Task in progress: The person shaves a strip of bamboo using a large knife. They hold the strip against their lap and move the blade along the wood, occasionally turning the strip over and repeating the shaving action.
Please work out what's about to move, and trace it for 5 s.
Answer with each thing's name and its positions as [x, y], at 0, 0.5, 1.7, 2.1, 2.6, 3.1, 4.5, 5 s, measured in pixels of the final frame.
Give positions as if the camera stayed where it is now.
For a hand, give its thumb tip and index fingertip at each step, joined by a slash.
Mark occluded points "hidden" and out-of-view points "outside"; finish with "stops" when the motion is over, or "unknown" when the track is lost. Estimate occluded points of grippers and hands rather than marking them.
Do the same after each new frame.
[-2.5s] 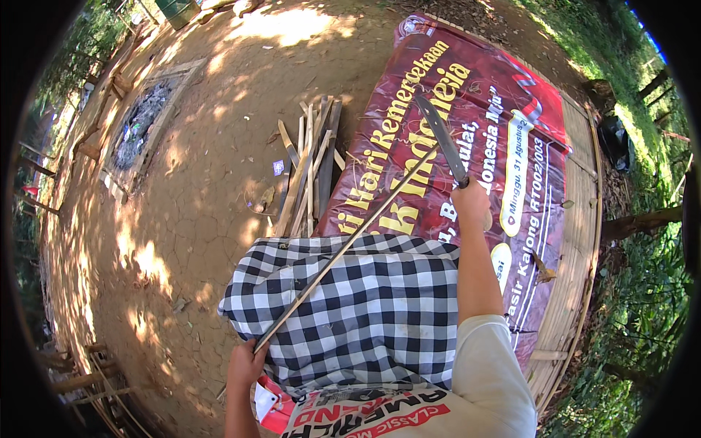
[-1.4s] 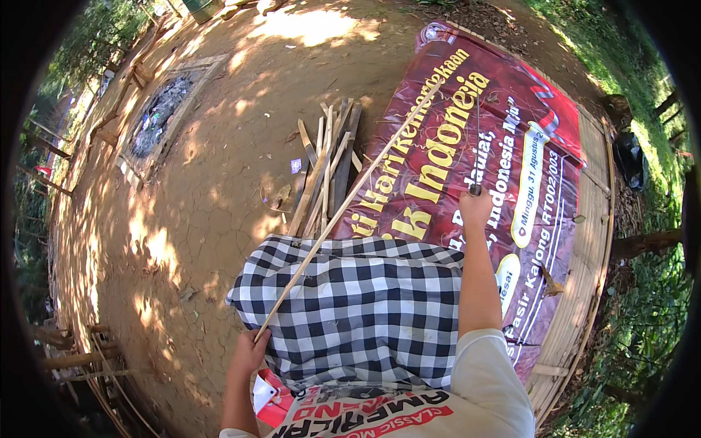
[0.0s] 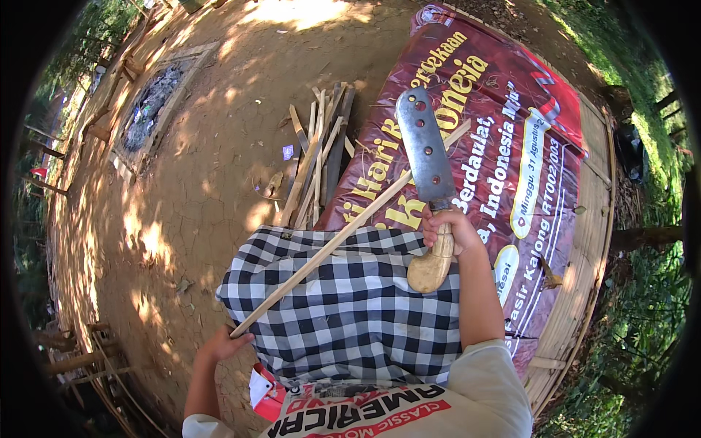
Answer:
large knife with wooden handle: [434, 178] [446, 175] [443, 179] [458, 185] [407, 208] [375, 220] [377, 212] [397, 196]
long bamboo strip: [348, 230] [349, 233] [354, 234] [362, 235] [353, 228] [349, 230] [333, 227] [339, 226]
left hand: [252, 335]/[237, 337] [249, 334]/[239, 343] [255, 335]/[245, 344] [253, 335]/[244, 342] [256, 335]/[244, 345] [257, 335]/[245, 346] [262, 333]/[251, 349] [263, 332]/[251, 348]
right hand: [432, 220]/[430, 215] [431, 217]/[440, 212] [432, 229]/[440, 217] [442, 241]/[447, 230] [417, 260]/[421, 247] [393, 272]/[396, 262] [379, 267]/[383, 257] [391, 254]/[396, 242]

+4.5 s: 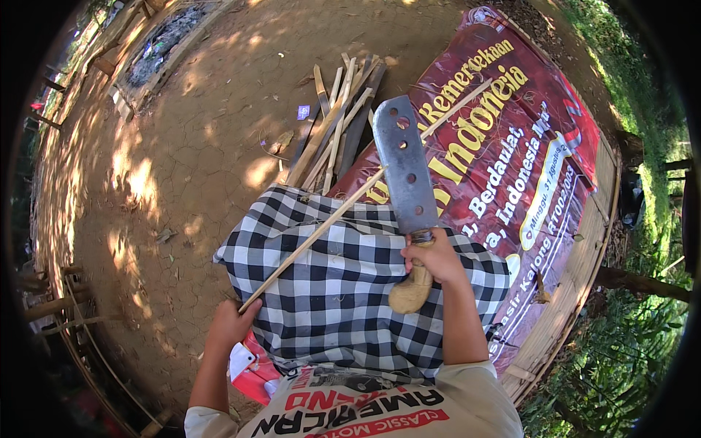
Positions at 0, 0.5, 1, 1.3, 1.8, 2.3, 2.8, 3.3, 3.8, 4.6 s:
large knife with wooden handle: [412, 195] [438, 183] [405, 202] [422, 188] [374, 219] [381, 207] [365, 224] [355, 234] [362, 222] [368, 220]
long bamboo strip: [353, 199] [361, 200] [359, 201] [357, 202] [343, 218] [348, 211] [336, 225] [327, 234] [332, 228] [338, 222]
right hand: [404, 252]/[409, 242] [420, 241]/[426, 230] [401, 256]/[405, 245] [402, 248]/[407, 238] [384, 273]/[388, 262] [384, 270]/[388, 261] [368, 281]/[372, 272] [366, 286]/[370, 278] [365, 284]/[368, 275] [364, 284]/[366, 273]

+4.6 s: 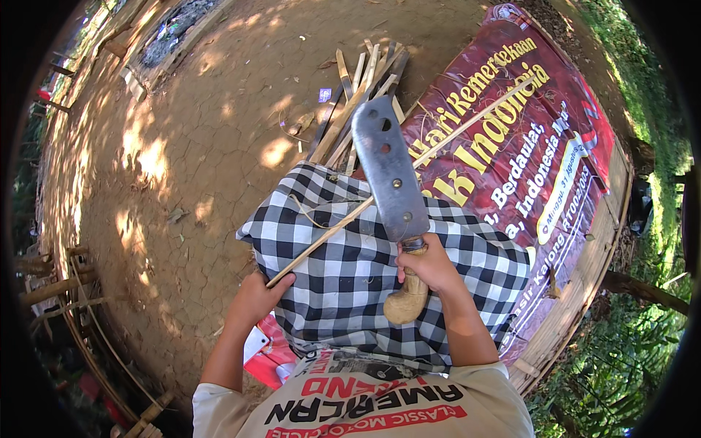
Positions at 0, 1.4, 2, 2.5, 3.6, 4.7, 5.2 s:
large knife with wooden handle: [401, 201] [391, 218] [363, 240] [351, 242] [354, 233] [464, 160] [454, 148]
long bamboo strip: [367, 203] [356, 214] [378, 194] [377, 192] [399, 175] [400, 187] [403, 185]
left hand: [293, 277]/[268, 288] [298, 282]/[270, 290] [298, 283]/[271, 289] [296, 285]/[270, 291] [303, 300]/[286, 292] [310, 299]/[284, 303] [297, 298]/[275, 301]
right hand: [394, 266]/[396, 255] [392, 280]/[396, 270] [377, 295]/[379, 287] [372, 293]/[373, 288] [400, 251]/[404, 242] [487, 199]/[493, 193] [488, 183]/[492, 179]

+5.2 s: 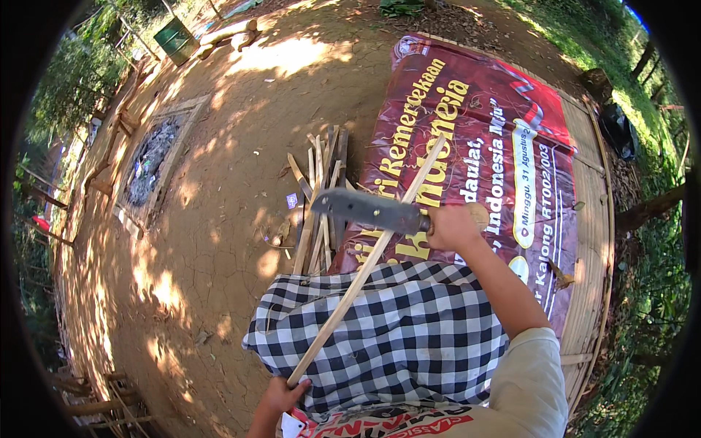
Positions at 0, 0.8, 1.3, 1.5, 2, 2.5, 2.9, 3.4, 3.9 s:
large knife with wooden handle: [391, 216] [378, 242] [414, 199] [400, 205] [411, 200] [447, 179] [400, 204] [398, 208] [397, 216]
long bamboo strip: [369, 263] [367, 268] [365, 262] [363, 258] [363, 258] [358, 263] [351, 254] [353, 258] [357, 260]
left hand: [309, 383]/[294, 390] [300, 384]/[286, 395] [304, 384]/[291, 392] [306, 383]/[294, 387] [305, 385]/[294, 391] [303, 394]/[291, 404] stops
right hand: [434, 230]/[437, 224] [421, 255]/[423, 246] [442, 223]/[445, 218] [430, 232]/[434, 224] [436, 227]/[439, 221] [458, 213]/[460, 210] [433, 235]/[435, 224] [435, 229]/[436, 218] [436, 235]/[437, 226]

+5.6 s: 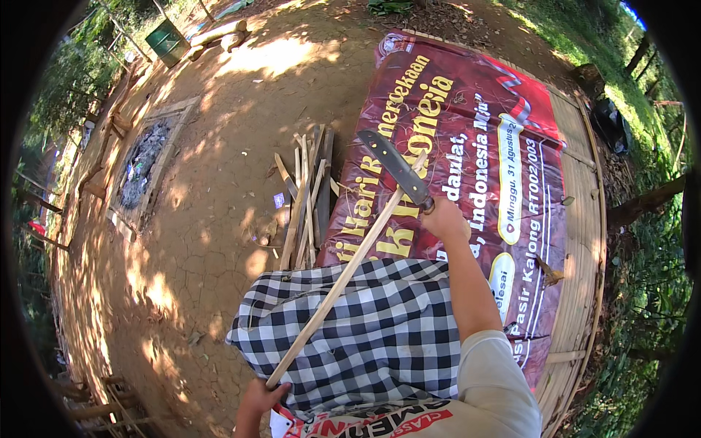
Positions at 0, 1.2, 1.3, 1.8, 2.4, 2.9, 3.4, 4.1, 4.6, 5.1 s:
large knife with wooden handle: [406, 180] [422, 171] [416, 174] [402, 190] [453, 168] [478, 168] [364, 238] [345, 294] [343, 302] [347, 301]
long bamboo strip: [350, 268] [347, 266] [344, 267] [344, 253] [365, 259] [352, 260] [333, 278] [349, 266] [350, 273] [347, 276]
left hand: [286, 386]/[275, 385] [285, 387]/[273, 392] [283, 388]/[272, 385] [286, 386]/[276, 387] [288, 386]/[277, 392] [288, 384]/[281, 394] [294, 389]/[283, 397] [296, 391]/[284, 400] stops
right hand: [427, 211]/[431, 208] [437, 202]/[442, 202] [433, 206]/[438, 205] [435, 210]/[439, 205] [445, 206]/[448, 209] [451, 205]/[454, 204] [402, 254]/[402, 244] [383, 289]/[381, 275] stops

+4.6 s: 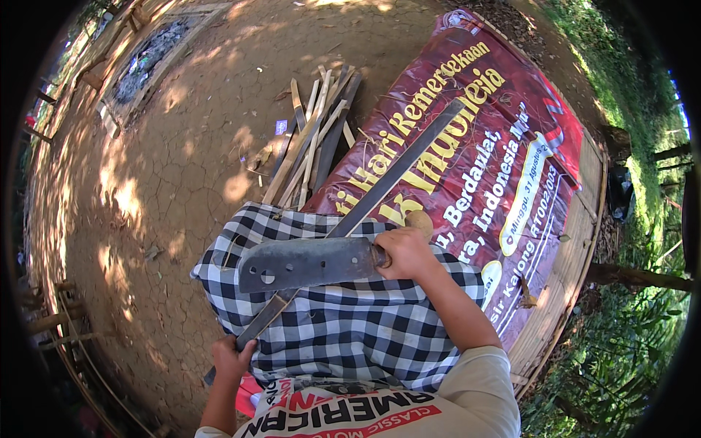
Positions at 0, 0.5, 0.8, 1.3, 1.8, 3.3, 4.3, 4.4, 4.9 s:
large knife with wooden handle: [335, 261] [340, 261] [326, 266] [298, 266] [312, 251] [439, 138] [446, 182] [445, 180] [456, 158]
long bamboo strip: [344, 228] [342, 232] [309, 232] [313, 234] [315, 223] [326, 238] [331, 231] [332, 234] [337, 238]
left hand: [255, 342]/[236, 351] [251, 349]/[242, 356] [248, 351]/[244, 354] [247, 344]/[239, 352] [248, 342]/[240, 350] [245, 341]/[233, 347] [245, 335]/[233, 340] stops
right hand: [379, 265]/[382, 249] [384, 263]/[385, 248] [373, 267]/[373, 252] [344, 277]/[352, 264] [357, 254]/[365, 243] [446, 180]/[453, 184] [458, 210]/[452, 210] [458, 211]/[452, 209] [455, 209]/[464, 200]

